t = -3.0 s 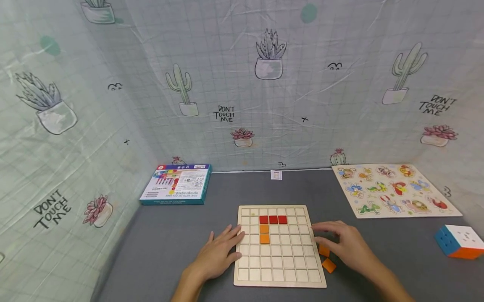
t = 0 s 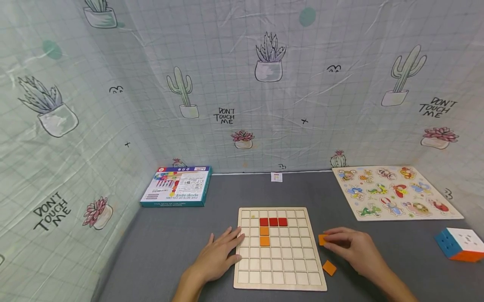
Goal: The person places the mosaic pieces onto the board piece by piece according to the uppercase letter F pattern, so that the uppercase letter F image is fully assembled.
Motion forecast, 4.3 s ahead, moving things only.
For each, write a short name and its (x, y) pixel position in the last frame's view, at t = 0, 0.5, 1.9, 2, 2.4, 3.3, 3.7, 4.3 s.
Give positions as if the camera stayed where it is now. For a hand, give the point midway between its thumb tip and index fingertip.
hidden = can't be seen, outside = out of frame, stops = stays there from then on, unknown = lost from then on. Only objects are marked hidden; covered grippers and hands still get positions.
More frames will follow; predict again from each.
orange square mosaic tile: (323, 240) (318, 242) (270, 250) (269, 251) (266, 252) stops
right hand: (321, 244) (316, 245) (269, 253) (268, 254) (265, 255) stops

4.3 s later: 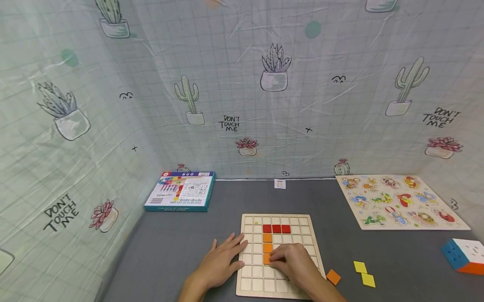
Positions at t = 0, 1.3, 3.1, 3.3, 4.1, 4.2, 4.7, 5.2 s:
orange square mosaic tile: (334, 277) (334, 277) (333, 277) (333, 275) (312, 260) (309, 260) (285, 265) (269, 269)
right hand: (267, 265) (304, 254) (333, 280) (332, 279) (311, 264) (307, 264) (283, 269) (267, 274)

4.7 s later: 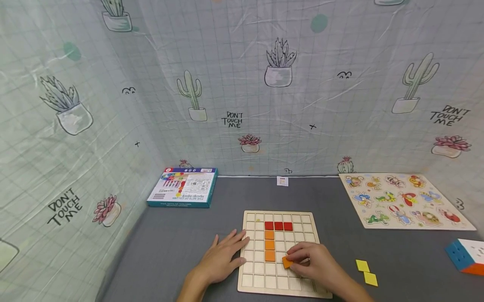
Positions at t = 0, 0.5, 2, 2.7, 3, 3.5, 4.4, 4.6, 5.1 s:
orange square mosaic tile: (287, 263) (271, 266) stops
right hand: (285, 266) (269, 271) (268, 274) (279, 268) (302, 262) (347, 260) (363, 277) (363, 278) (359, 275)

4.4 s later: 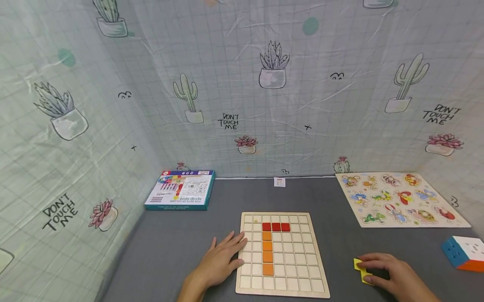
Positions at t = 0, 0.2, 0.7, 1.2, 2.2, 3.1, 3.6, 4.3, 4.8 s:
yellow square mosaic tile: (358, 264) (358, 264) (355, 264) (351, 261) (317, 241) (279, 246) stops
right hand: (360, 276) (360, 276) (356, 274) (353, 268) (316, 244) (278, 249) stops

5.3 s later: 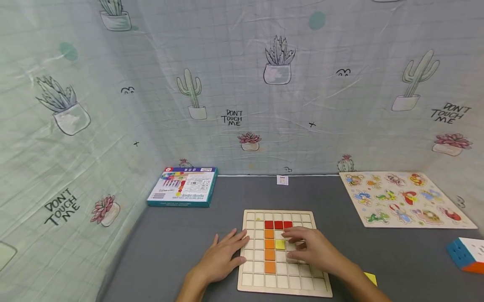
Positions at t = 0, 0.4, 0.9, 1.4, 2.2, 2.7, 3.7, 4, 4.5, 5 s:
yellow square mosaic tile: (371, 279) (371, 279) (371, 279) (371, 279) (369, 275) (355, 255) (303, 243) (296, 243) (289, 244) (290, 244)
right hand: (282, 247) (319, 248) (351, 265) (366, 283) (366, 280) (350, 260) (299, 246) (293, 245) (289, 248) (289, 249)

